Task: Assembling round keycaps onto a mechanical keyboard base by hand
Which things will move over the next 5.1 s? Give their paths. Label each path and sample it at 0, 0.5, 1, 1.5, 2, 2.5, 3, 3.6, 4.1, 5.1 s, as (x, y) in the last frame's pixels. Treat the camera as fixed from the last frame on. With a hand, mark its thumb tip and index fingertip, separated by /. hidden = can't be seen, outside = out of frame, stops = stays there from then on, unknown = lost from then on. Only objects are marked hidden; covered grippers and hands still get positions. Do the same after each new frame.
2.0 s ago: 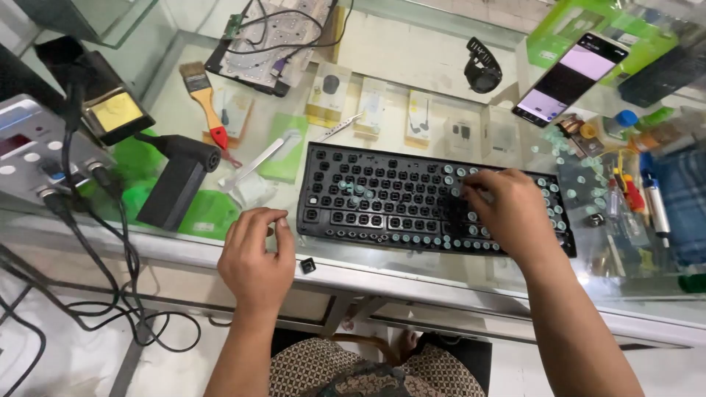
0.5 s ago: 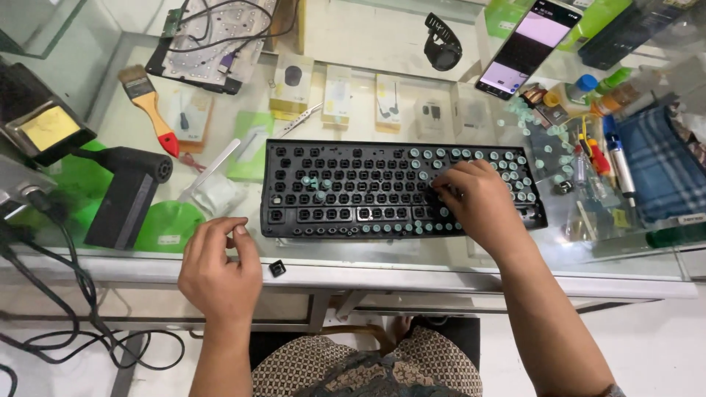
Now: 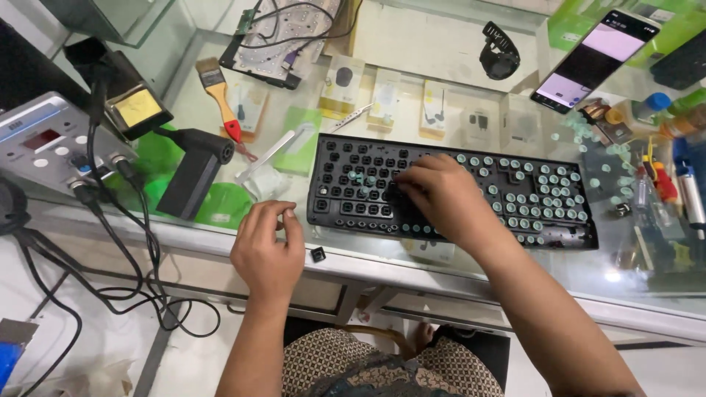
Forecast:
left hand: (285, 210)/(294, 211) (284, 210)/(293, 210) (288, 212)/(297, 211) (289, 210)/(298, 212) (289, 211)/(296, 211) (287, 213)/(294, 210) (290, 212)/(296, 210) (292, 209)/(301, 212) (357, 176)/(364, 164) (481, 218)/(477, 220)
right hand: (404, 187)/(400, 182) (395, 188)/(395, 180) (482, 200)/(477, 192) (498, 181)/(495, 177) (373, 191)/(370, 187) (372, 204)/(376, 201) (484, 211)/(484, 208) (519, 194)/(517, 188) (401, 359)/(405, 344) (421, 347)/(415, 345)

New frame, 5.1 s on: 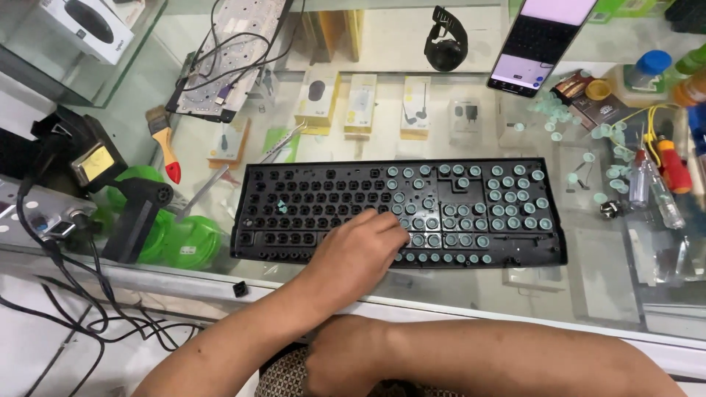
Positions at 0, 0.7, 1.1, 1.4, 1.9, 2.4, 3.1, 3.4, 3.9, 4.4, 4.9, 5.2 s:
small teal round rubber cap: hidden hidden hidden (281, 203) (281, 203) (281, 203) (281, 203) (281, 203) hidden hidden hidden (303, 258)
left hand: (399, 244)/(396, 246) (297, 215)/(303, 204) (279, 213)/(278, 212) (309, 255)/(308, 261) (313, 252)/(312, 256) (313, 255)/(310, 257) (310, 247)/(298, 249) (252, 204)/(257, 195) (271, 211)/(280, 203) (299, 257)/(301, 254) (298, 256)/(303, 259) (291, 279)/(301, 263)
right hand: (337, 388)/(339, 384) (334, 383)/(340, 377) (342, 387)/(344, 376) (339, 391)/(342, 375) (338, 390)/(343, 376) (336, 389)/(342, 377) (336, 381)/(344, 376) (336, 378)/(343, 374) (331, 387)/(342, 375) (335, 383)/(344, 375) (337, 385)/(345, 375) outside/(344, 375)

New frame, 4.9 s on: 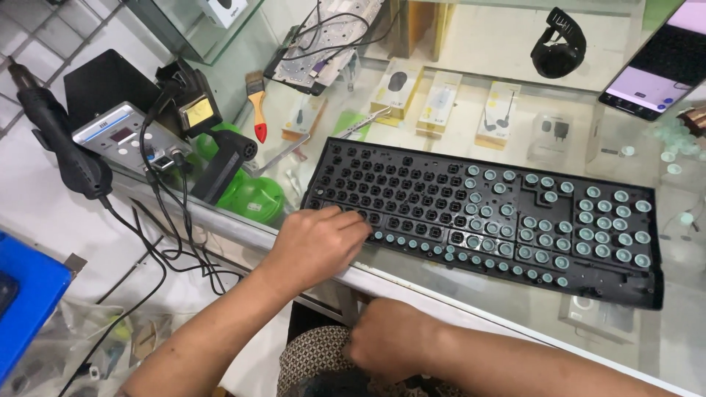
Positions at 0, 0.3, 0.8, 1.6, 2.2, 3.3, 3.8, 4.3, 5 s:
bunch of teal round rubber caps: (675, 137) (675, 137) (675, 137) (675, 137) (675, 137) hidden hidden hidden (375, 190)
left hand: (364, 230)/(369, 234) (353, 250)/(365, 238) (301, 192)/(317, 188) (275, 179)/(286, 179) (274, 182)/(286, 184) (272, 181)/(284, 183) (272, 179)/(284, 184) (274, 180)/(285, 183) (265, 181)/(277, 186)
right hand: (373, 362)/(381, 356) (368, 387)/(380, 355) (366, 370)/(374, 359) (691, 224)/(689, 209) (676, 212)/(686, 211) (688, 171)/(699, 143) (629, 135)/(676, 119) (687, 137)/(678, 136) (364, 190)/(356, 181)

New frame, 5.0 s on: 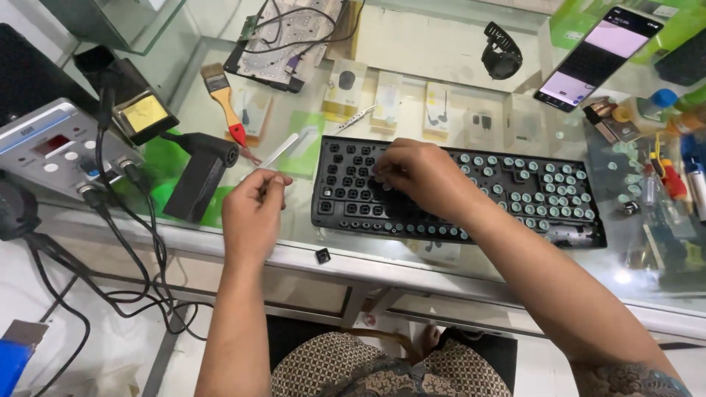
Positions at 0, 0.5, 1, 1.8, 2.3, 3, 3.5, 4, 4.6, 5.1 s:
left hand: (276, 181)/(290, 185) (277, 180)/(289, 183) (375, 198)/(379, 190) (465, 208)/(459, 205) (476, 198)/(476, 192) (405, 140)/(404, 142) (455, 149)/(450, 153) (455, 153)/(453, 156) (465, 168)/(457, 162) (405, 154)/(410, 152)
right hand: (387, 178)/(377, 170) (409, 164)/(393, 153) (560, 127)/(549, 121) (566, 135)/(556, 127) (571, 134)/(559, 127) stops

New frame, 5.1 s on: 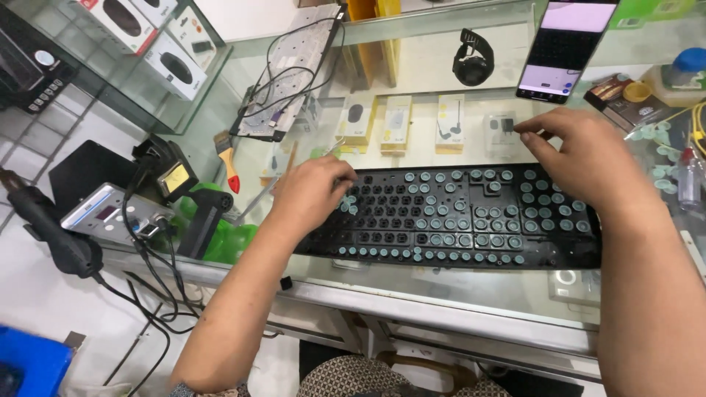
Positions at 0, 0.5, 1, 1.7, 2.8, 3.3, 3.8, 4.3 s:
left hand: (346, 184)/(353, 181) (352, 178)/(357, 179) (414, 196)/(415, 198) (319, 192)/(333, 188) (404, 206)/(409, 209) (335, 192)/(342, 185) (337, 200)/(344, 194) (345, 208)/(346, 203)

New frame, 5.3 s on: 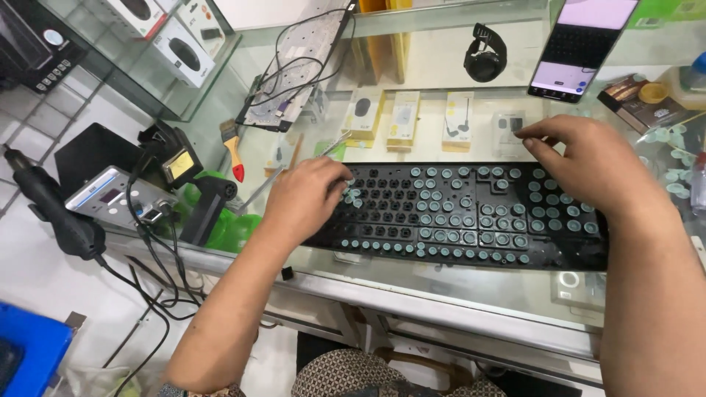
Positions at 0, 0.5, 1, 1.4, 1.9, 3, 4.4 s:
left hand: (341, 185)/(347, 179) (360, 201)/(359, 197) (405, 232)/(405, 227) (388, 209)/(396, 208) (349, 195)/(348, 196) (401, 206)/(405, 192) (388, 194)/(393, 186)

